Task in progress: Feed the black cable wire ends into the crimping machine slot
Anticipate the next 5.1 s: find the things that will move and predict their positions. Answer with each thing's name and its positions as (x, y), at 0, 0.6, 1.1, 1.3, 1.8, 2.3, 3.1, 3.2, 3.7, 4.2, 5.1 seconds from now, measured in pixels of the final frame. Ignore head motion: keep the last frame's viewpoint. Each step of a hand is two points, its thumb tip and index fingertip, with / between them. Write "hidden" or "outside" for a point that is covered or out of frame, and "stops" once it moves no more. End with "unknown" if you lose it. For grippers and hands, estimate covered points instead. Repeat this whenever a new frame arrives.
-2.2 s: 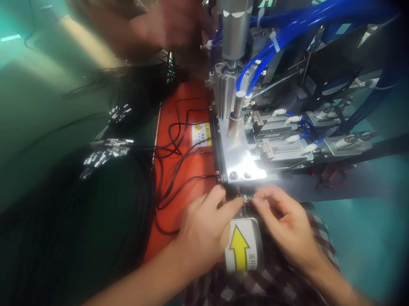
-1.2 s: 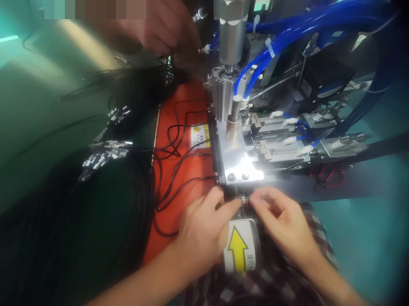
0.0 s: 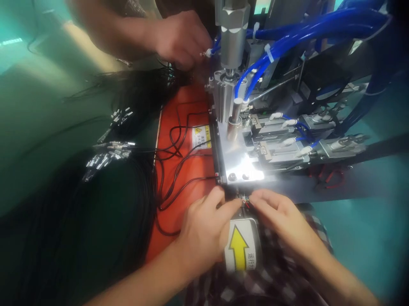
right hand: (248, 196)/(251, 208) (248, 195)/(249, 201) (252, 196)/(252, 203) (251, 196)/(251, 202) (251, 197)/(251, 204) (250, 196)/(250, 202) (247, 194)/(254, 207) (248, 193)/(259, 213) (252, 195)/(251, 203) (256, 203)/(254, 207) (253, 197)/(251, 202)

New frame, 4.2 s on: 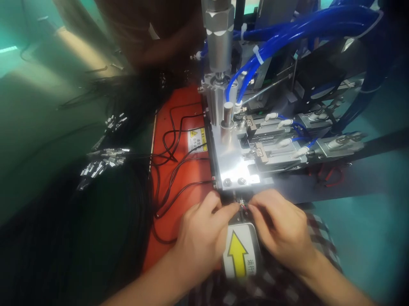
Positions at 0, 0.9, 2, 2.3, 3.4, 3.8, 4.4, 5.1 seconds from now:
right hand: (254, 207)/(251, 212) (251, 201)/(249, 207) (250, 199)/(250, 208) (249, 198)/(251, 209) (249, 211)/(248, 219) (255, 208)/(253, 218) (246, 209)/(248, 222) (256, 201)/(251, 213)

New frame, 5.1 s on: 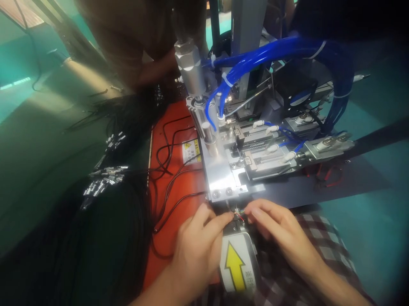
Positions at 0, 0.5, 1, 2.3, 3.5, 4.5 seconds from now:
black cable with coloured wire ends: (237, 213) (237, 213) (237, 213) (238, 214) (249, 272) (249, 271)
left hand: (219, 224)/(233, 215) (218, 225)/(233, 216) (217, 227)/(233, 215) (222, 226)/(234, 216) (252, 276)/(248, 269) (249, 279)/(247, 271)
right hand: (249, 210)/(247, 222) (244, 210)/(243, 217) (246, 210)/(243, 215) (246, 203)/(246, 215) (251, 272)/(259, 298) (250, 273)/(259, 289)

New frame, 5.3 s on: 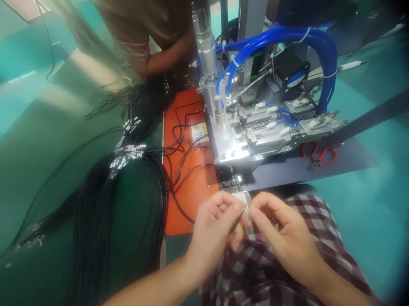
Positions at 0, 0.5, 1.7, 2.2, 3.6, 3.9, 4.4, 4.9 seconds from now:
black cable with coloured wire ends: (247, 207) (249, 209) (253, 214) (257, 218) (254, 213) (253, 216) (254, 213) (260, 221)
left hand: (242, 202)/(241, 214) (246, 205)/(244, 220) (251, 212)/(249, 223) (253, 225)/(255, 237) (255, 216)/(252, 224) (251, 213)/(249, 223) (255, 216)/(255, 220) (260, 221)/(256, 222)
right hand: (249, 208)/(254, 222) (250, 206)/(257, 222) (267, 203)/(269, 212) (266, 217)/(267, 225) (261, 210)/(263, 221) (263, 218)/(260, 224) (262, 208)/(266, 221) (256, 209)/(272, 223)

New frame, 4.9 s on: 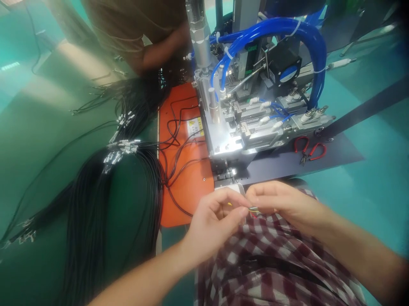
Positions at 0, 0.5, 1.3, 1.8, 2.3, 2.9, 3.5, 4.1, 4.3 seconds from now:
black cable with coloured wire ends: (251, 209) (250, 207) (254, 220) (250, 211) (239, 198) (236, 194) (239, 194) (231, 177) (232, 177)
left hand: (251, 209)/(247, 210) (251, 206)/(247, 209) (255, 220)/(252, 216) (249, 211)/(248, 213) (240, 196)/(232, 204) (233, 190)/(229, 198) (241, 193)/(235, 199) (232, 173)/(226, 181) (235, 173)/(227, 181)
right hand: (248, 199)/(262, 211) (255, 201)/(259, 211) (250, 212)/(258, 223) (254, 205)/(260, 219) (242, 198)/(246, 208) (239, 196)/(248, 207) (246, 195)/(247, 205) (235, 179)/(237, 190) (237, 180)/(238, 189)

